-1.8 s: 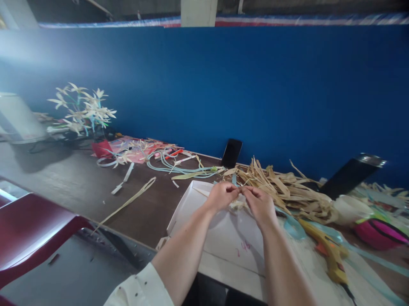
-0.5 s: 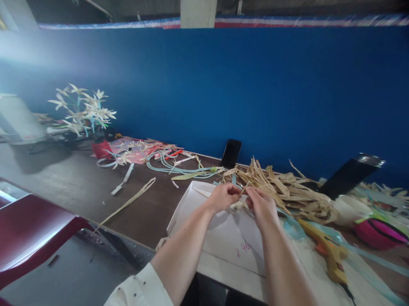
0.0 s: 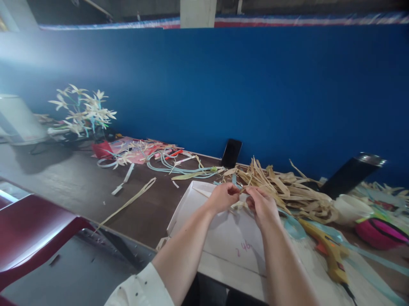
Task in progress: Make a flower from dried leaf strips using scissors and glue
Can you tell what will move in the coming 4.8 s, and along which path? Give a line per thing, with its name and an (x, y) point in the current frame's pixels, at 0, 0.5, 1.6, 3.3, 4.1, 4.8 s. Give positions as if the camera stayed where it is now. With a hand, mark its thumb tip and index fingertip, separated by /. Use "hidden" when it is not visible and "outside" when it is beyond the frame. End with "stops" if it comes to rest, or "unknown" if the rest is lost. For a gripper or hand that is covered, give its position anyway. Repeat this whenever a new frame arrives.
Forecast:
small folded dried leaf piece: (243, 190) (245, 191) (255, 190) (247, 188) stops
left hand: (238, 196)/(238, 195) (241, 195)/(242, 195) (238, 204)/(243, 203) (198, 177)/(199, 176) (199, 175)/(200, 176) (193, 172)/(196, 173)
right hand: (247, 187)/(245, 188) (249, 187)/(249, 187) (257, 183)/(259, 188) (248, 184)/(247, 187) stops

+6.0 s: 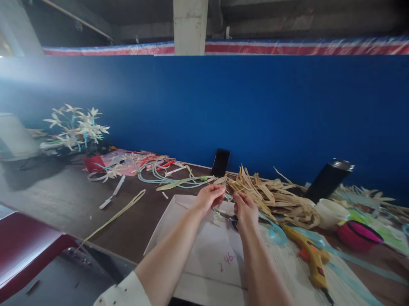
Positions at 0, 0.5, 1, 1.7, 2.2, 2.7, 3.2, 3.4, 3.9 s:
left hand: (226, 188)/(224, 190) (227, 198)/(227, 199) (225, 198)/(225, 199) (223, 198)/(223, 199) (225, 198)/(223, 200) (225, 199)/(225, 200) (227, 204)/(226, 203) (227, 204)/(226, 203) (228, 200)/(225, 204)

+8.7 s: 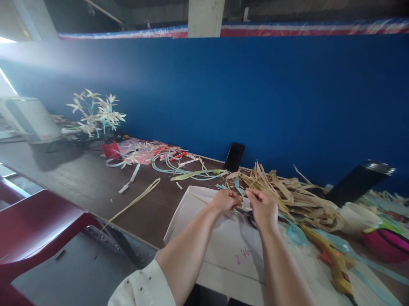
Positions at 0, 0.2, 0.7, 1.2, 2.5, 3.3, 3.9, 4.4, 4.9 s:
right hand: (248, 191)/(247, 190) (247, 190)/(247, 188) (247, 192)/(247, 189) (248, 193)/(246, 189) (246, 190)/(246, 190) (248, 190)/(250, 194) (254, 190)/(253, 193) (255, 189)/(255, 192) (256, 189)/(256, 191)

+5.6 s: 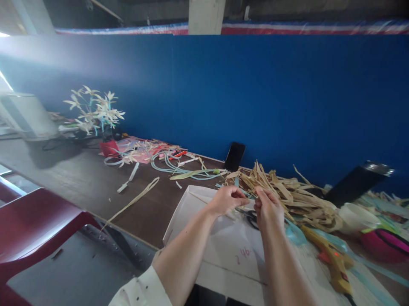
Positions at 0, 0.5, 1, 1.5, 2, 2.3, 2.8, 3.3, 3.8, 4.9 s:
left hand: (251, 202)/(245, 200) (249, 202)/(249, 197) (249, 198)/(247, 201) (250, 198)/(249, 197) (251, 199)/(250, 202) (250, 199)/(248, 203) (250, 196)/(245, 197) (244, 198)/(245, 195) (242, 193)/(244, 193) (242, 195)/(242, 198)

